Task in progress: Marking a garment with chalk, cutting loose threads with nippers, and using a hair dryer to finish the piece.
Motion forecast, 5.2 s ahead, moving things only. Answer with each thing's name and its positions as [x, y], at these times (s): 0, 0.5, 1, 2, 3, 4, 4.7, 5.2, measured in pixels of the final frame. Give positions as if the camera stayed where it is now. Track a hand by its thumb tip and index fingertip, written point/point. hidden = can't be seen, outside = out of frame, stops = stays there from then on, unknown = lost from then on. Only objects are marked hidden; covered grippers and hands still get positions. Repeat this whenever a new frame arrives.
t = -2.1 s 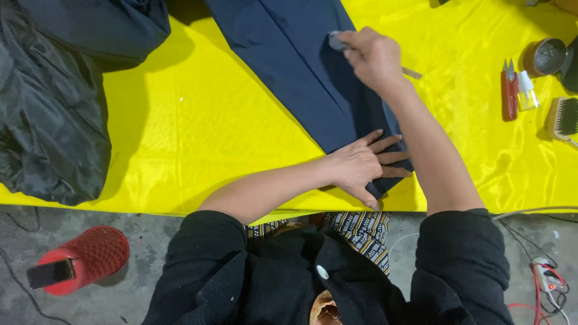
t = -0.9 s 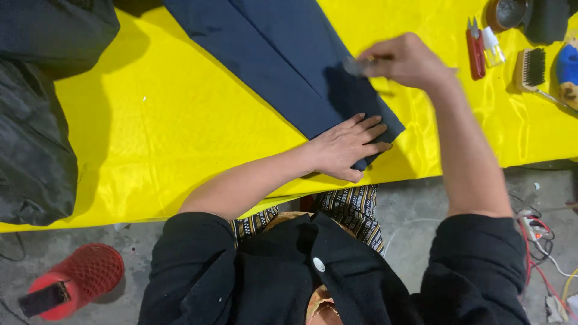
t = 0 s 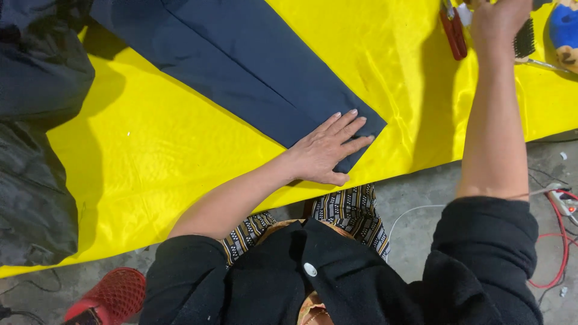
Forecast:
navy blue jacket: [217, 50] [217, 50] [217, 50] [217, 50] [217, 50] [234, 65] [212, 72] [212, 72]
cloth-tipped dauber with wooden handle: [436, 16] [475, 32] stops
small spray bottle with white cap: [464, 15] [464, 15] [464, 15] [465, 10] [254, 66] [304, 47] [224, 32] [301, 40]
left hand: [346, 180]/[371, 142] [364, 176]/[371, 127] [338, 187]/[342, 153] [346, 188]/[341, 165] [340, 190]/[347, 179] [231, 74]/[216, 37] [208, 72]/[175, 34] [208, 72]/[176, 35]
right hand: [453, 5]/outside [360, 101]/[364, 87] [383, 110]/[380, 85] [453, 24]/[474, 11] [255, 65]/[238, 45] [299, 40]/[296, 36] [224, 39]/[218, 16] [297, 40]/[288, 24]

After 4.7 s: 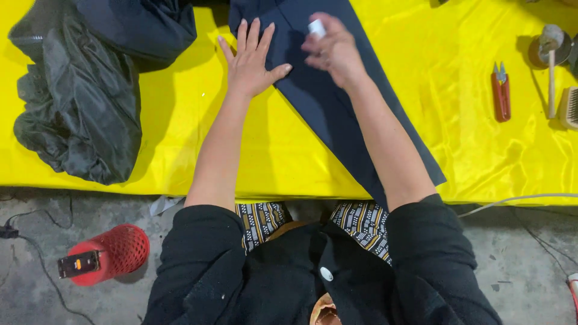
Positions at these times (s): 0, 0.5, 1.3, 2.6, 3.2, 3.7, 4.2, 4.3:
navy blue jacket: [296, 54] [296, 54] [296, 54] [313, 73] [312, 64] stops
small spray bottle with white cap: [317, 31] [386, 53] [361, 7] [413, 99] [350, 55] [344, 25] [374, 34] [340, 71]
left hand: [289, 61]/[274, 23] [289, 61]/[274, 24] [290, 67]/[268, 21] [284, 75]/[272, 41] [289, 70]/[272, 25] stops
right hand: [314, 37]/[314, 17] [380, 52]/[376, 36] [345, 18]/[352, 9] [401, 109]/[407, 100] [344, 71]/[340, 47] [336, 34]/[336, 19] [354, 49]/[356, 38] [330, 85]/[329, 67]

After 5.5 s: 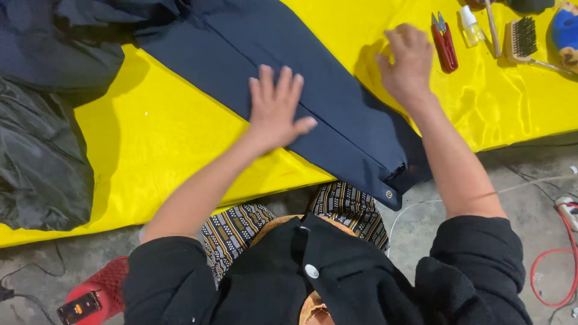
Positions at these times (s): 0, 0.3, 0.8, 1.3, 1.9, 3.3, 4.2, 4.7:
navy blue jacket: [248, 50] [248, 50] [248, 50] [264, 61] [254, 75] [216, 51] [225, 65] [229, 60]
small spray bottle with white cap: [471, 26] [471, 26] [466, 18] [290, 9] [199, 24] outside [245, 55] [257, 65]
left hand: [315, 118]/[298, 75] [351, 196]/[360, 143] [356, 186]/[375, 157] [251, 93]/[242, 75] [234, 78]/[197, 29] [157, 52]/[162, 54] [158, 54]/[162, 56] [224, 81]/[218, 77]
right hand: [383, 50]/[389, 33] [462, 32]/[472, 25] [466, 23]/[484, 15] [290, 18]/[286, 3] [208, 36]/[197, 11] outside [248, 62]/[238, 45] [249, 74]/[252, 51]

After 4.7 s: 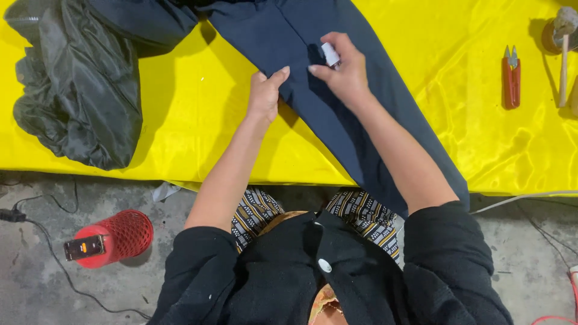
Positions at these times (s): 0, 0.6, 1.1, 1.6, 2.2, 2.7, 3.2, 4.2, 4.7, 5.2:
navy blue jacket: [298, 45] [305, 37] [301, 37] [301, 37] [288, 33] [291, 28] [290, 27] [303, 41] [294, 34] [286, 32]
small spray bottle with white cap: [331, 56] [341, 50] [345, 46] [337, 56] [327, 39] [333, 30] [333, 18] [526, 50] [518, 47] outside
left hand: [289, 65]/[282, 60] [295, 58]/[292, 60] [300, 61]/[298, 58] [298, 59]/[291, 54] [301, 58]/[288, 51] [302, 59]/[288, 51] [295, 58]/[291, 55] [265, 43]/[275, 42] [255, 39]/[252, 32] [215, 19]/[236, 19]
right hand: [314, 63]/[324, 42] [317, 59]/[337, 36] [327, 48]/[339, 33] [320, 68]/[328, 41] [308, 37]/[322, 27] [316, 40]/[320, 17] [316, 13]/[316, 2] [526, 50]/[530, 36] [518, 45]/[522, 36] [482, 1]/outside

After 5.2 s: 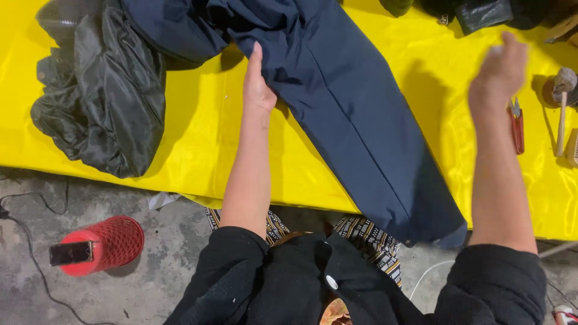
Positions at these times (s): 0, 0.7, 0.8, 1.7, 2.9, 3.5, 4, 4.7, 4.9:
navy blue jacket: [316, 63] [301, 49] [303, 47] [307, 42] hidden [331, 90] [367, 79] [370, 98] [370, 98]
small spray bottle with white cap: [495, 52] [328, 5] [330, 3] [338, 5] [374, 129] [398, 80] [364, 119] [395, 174] [419, 139]
right hand: [493, 56]/[502, 37] [314, 12]/outside [317, 11]/outside [319, 5]/outside [360, 134]/[362, 112] [382, 93]/[395, 74] [354, 124]/[351, 107] [384, 186]/[373, 177] [396, 152]/[394, 136]

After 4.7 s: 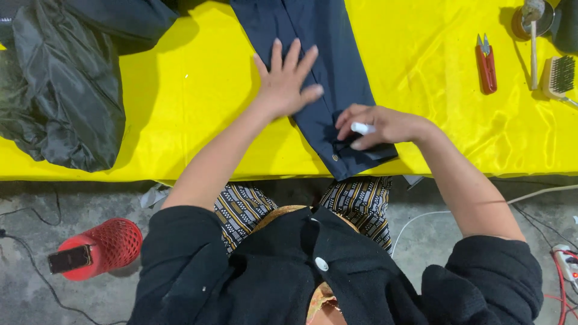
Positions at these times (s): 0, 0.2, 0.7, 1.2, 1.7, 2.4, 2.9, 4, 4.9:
navy blue jacket: [303, 27] [303, 27] [303, 27] [303, 27] [319, 58] [322, 64] [333, 58] [325, 60] [327, 58]
small spray bottle with white cap: [363, 129] [385, 90] [391, 84] [392, 121] [385, 130] [411, 104] [406, 101] [387, 121] [363, 126]
left hand: [321, 86]/[316, 50] [342, 161]/[347, 121] [348, 168]/[357, 151] [342, 169]/[355, 150] [318, 148]/[333, 142] [321, 147]/[322, 142] [361, 170]/[348, 117] [331, 137]/[335, 117] [336, 148]/[350, 121]
right hand: [353, 142]/[342, 136] [363, 108]/[360, 91] [377, 94]/[377, 77] [379, 140]/[368, 131] [365, 141]/[374, 120] [389, 106]/[391, 94] [381, 108]/[382, 101] [367, 128]/[363, 102] [339, 131]/[346, 101]

